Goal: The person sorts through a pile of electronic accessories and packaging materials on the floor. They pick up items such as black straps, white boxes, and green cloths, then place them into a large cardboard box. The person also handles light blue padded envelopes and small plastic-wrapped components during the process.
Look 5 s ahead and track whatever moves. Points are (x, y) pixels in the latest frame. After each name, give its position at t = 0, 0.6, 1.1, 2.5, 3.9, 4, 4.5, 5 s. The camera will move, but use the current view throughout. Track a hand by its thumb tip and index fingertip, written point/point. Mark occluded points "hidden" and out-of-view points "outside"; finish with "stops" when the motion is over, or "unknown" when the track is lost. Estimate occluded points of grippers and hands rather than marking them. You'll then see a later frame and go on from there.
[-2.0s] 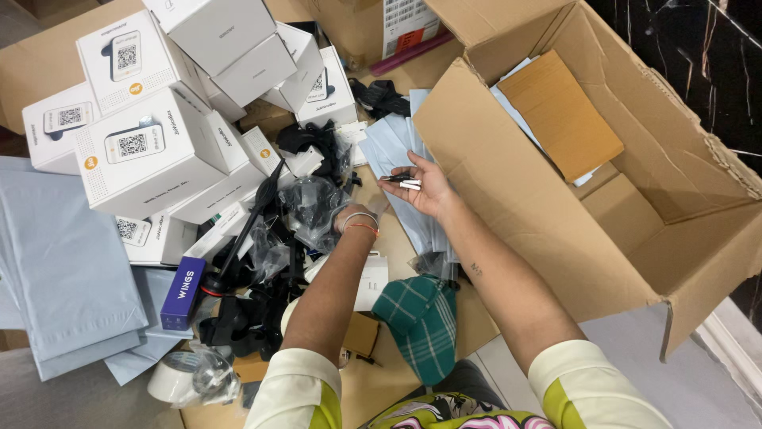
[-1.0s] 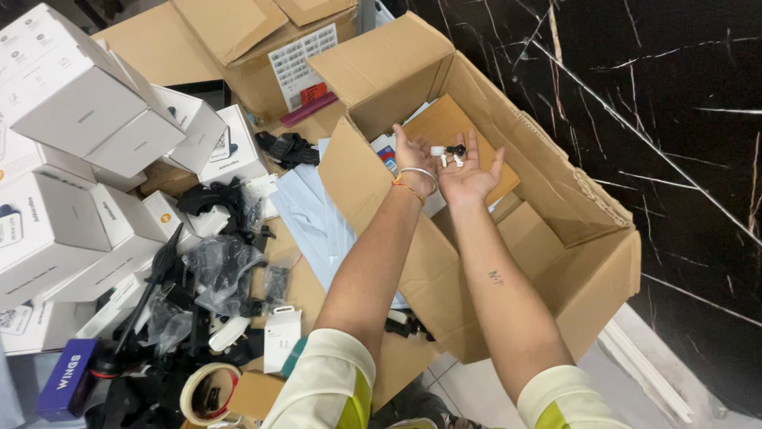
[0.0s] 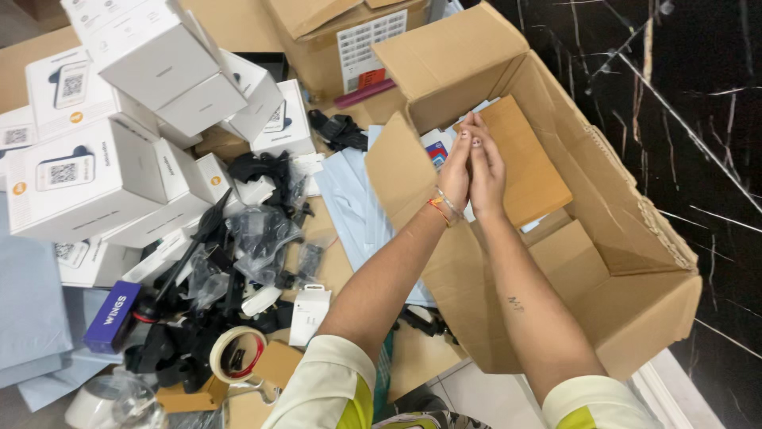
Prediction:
black strap with mount: (257, 168) (257, 168) (258, 166) (264, 166) (266, 170) (268, 170) (281, 187) (303, 209)
left hand: (464, 134)/(473, 116) (301, 201)/(291, 166) (299, 209)/(276, 158) (298, 202)/(282, 170) (291, 190)/(288, 186) (290, 190)/(289, 189) (276, 183)/(274, 174) (279, 193)/(293, 191)
right hand: (476, 143)/(464, 128) (322, 213)/(304, 179) (334, 184)/(314, 162) (322, 174)/(320, 172) (333, 195)/(313, 172) (326, 203)/(314, 175) (294, 226)/(305, 173) (294, 235)/(308, 204)

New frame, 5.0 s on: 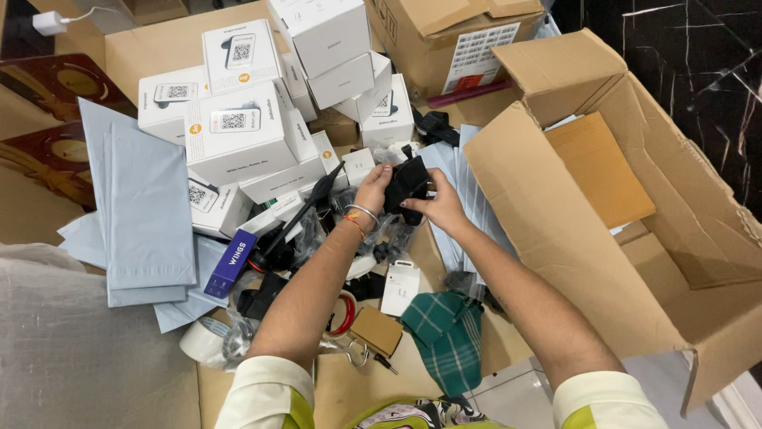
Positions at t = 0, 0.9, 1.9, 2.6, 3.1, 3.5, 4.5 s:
black strap with mount: (407, 185) (411, 200) (421, 193) (427, 188) (424, 187) (425, 179) (498, 144)
left hand: (388, 168)/(398, 169) (399, 180)/(409, 183) (409, 180)/(394, 181) (406, 181)/(423, 190) (410, 186)/(423, 190) (409, 178)/(423, 174) (489, 150)/(484, 130)
right hand: (404, 204)/(418, 178) (428, 202)/(430, 179) (423, 189)/(425, 182) (434, 176)/(439, 171) (444, 192)/(437, 165) (413, 200)/(435, 173) (492, 160)/(520, 133)

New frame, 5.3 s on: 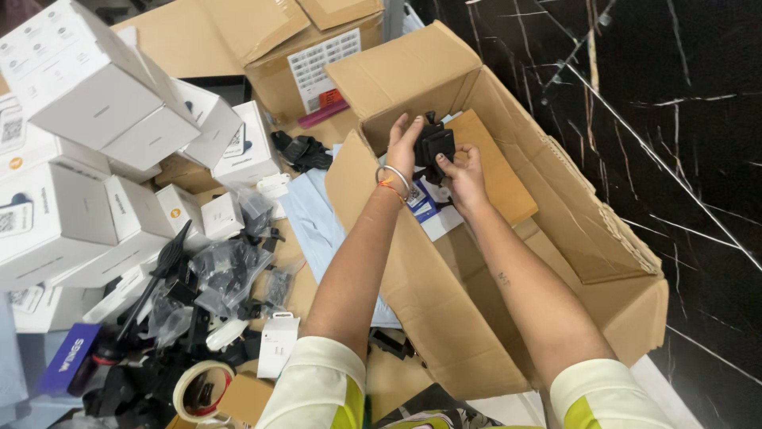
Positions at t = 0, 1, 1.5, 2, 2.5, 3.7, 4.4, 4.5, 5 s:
black strap with mount: (433, 148) hidden hidden hidden hidden hidden (396, 166) stops
green plaid cloth: (326, 388) (326, 388) (334, 384) (289, 258) (304, 247) (269, 237) (276, 291) stops
small white product box: (221, 217) (221, 217) (221, 217) (220, 208) (223, 200) (268, 227) (287, 207) (308, 193) (449, 146)
left hand: (418, 120)/(407, 114) (247, 225)/(247, 218) (241, 242)/(242, 232) (244, 229)/(241, 212) (252, 226)/(228, 182) (249, 213)/(253, 219) (267, 188)/(271, 197) (288, 173)/(294, 183) (431, 122)/(430, 125)
right hand: (439, 160)/(453, 151) (292, 245)/(291, 239) (344, 351)/(335, 331) (320, 241)/(314, 208) (316, 277)/(312, 228) (269, 221)/(268, 221) (283, 236)/(287, 175) (308, 221)/(317, 162) (441, 175)/(473, 139)

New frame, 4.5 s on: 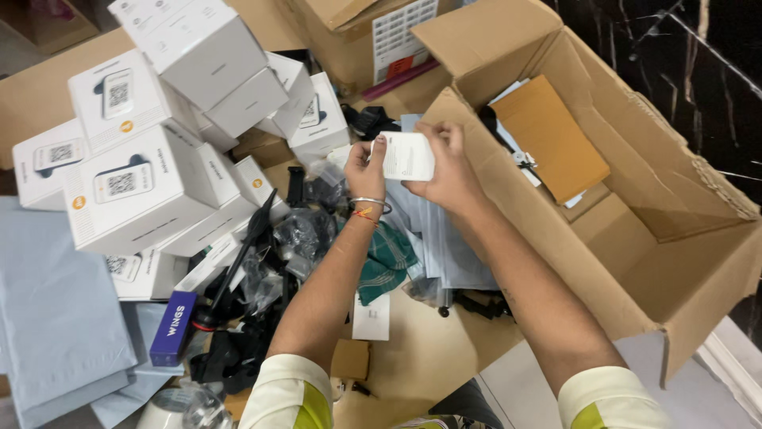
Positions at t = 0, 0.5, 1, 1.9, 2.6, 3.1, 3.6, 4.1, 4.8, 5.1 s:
small white product box: (406, 156) (540, 111) (492, 163) hidden hidden hidden hidden hidden hidden hidden
small white product box: (349, 159) (349, 159) (349, 159) (349, 159) (349, 159) (349, 159) (349, 159) (351, 164) (350, 184) (335, 174)
left hand: (379, 140)/(381, 151) (521, 87)/(515, 92) (480, 140)/(476, 140) (485, 111)/(490, 106) (320, 223)/(321, 208) (326, 216)/(322, 204) (338, 217)/(324, 197) (341, 215)/(321, 199) (334, 220)/(318, 205) (335, 218)/(315, 204)
right hand: (408, 184)/(422, 123) (538, 138)/(573, 99) (500, 185)/(517, 152) (488, 137)/(495, 130) (367, 223)/(355, 212) (360, 201)/(351, 169) (368, 173)/(364, 148) (363, 190)/(360, 144) (355, 188)/(365, 159) (350, 183)/(353, 163)

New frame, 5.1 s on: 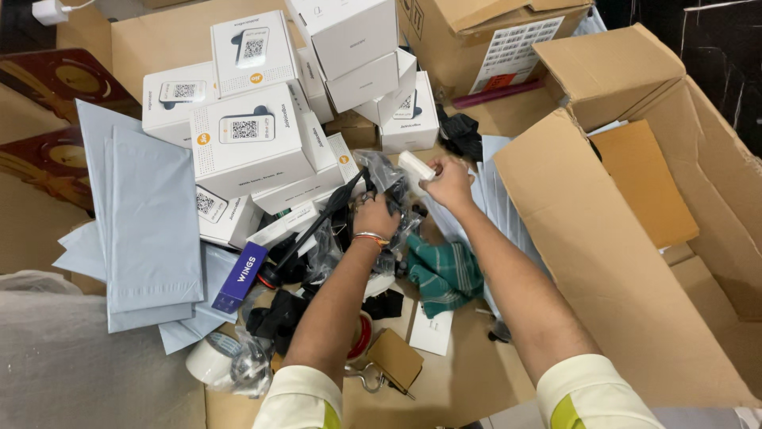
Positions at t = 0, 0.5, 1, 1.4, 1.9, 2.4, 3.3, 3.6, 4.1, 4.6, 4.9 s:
green plaid cloth: (444, 273) (444, 273) (432, 273) (459, 222) (436, 216) (448, 224) (449, 253) stops
small white product box: (417, 172) (415, 182) (384, 185) (395, 198) (420, 212) (424, 207) (453, 203) (541, 180) (686, 206) (641, 234) (628, 254)
left hand: (398, 213)/(382, 196) (402, 175)/(394, 168) (368, 174)/(394, 174) (374, 186)/(401, 176) (422, 190)/(442, 196) (413, 187)/(420, 192) (436, 174)/(444, 177) (507, 155)/(511, 153) (660, 183)/(654, 167) (619, 208)/(614, 205) (589, 248)/(583, 227)
right hand: (423, 184)/(431, 166) (418, 202)/(435, 185) (424, 298)/(424, 238) (458, 209)/(476, 188) (432, 192)/(449, 180) (461, 185)/(432, 198) (448, 220)/(464, 173) (538, 217)/(561, 169) (650, 238)/(722, 203) (618, 264)/(670, 230) (615, 290)/(652, 254)

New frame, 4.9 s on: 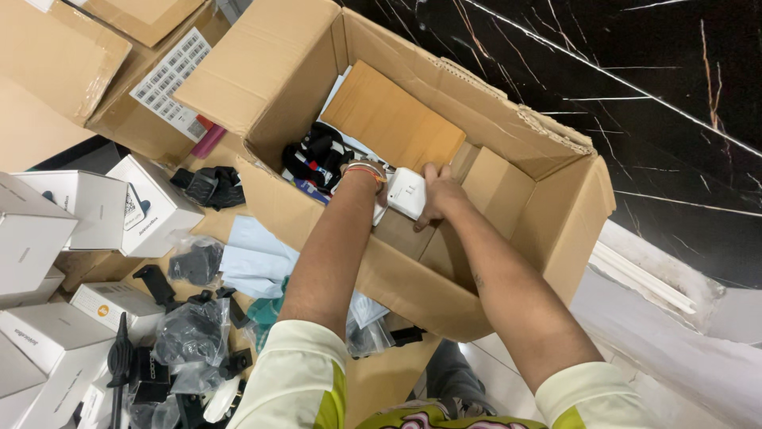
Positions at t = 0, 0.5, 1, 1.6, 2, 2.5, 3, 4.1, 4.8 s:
small white product box: (407, 193) (399, 228) stops
stack of light blue envelopes: (280, 268) (280, 268) (280, 268) (280, 268) (280, 268) (280, 268) (308, 249) (293, 281) (286, 294)
large open cardboard box: (417, 173) (417, 173) (417, 173) (417, 173) (417, 173) (430, 170) (423, 170) (433, 174) (428, 175)
left hand: (384, 204)/(373, 183) (380, 200)/(370, 180) (398, 164)/(388, 150) (308, 183)/(305, 179) (246, 305)/(242, 297) (288, 290)/(288, 283) (371, 250)/(368, 224) (350, 267)/(334, 230) (397, 296)/(377, 284)
right hand: (418, 231)/(428, 174) (419, 252)/(410, 215) (404, 209)/(418, 175) (313, 193)/(312, 172) (259, 288)/(242, 262) (330, 215)/(326, 187) (316, 202)/(320, 172) (320, 199)/(312, 190) (310, 215)/(305, 190)

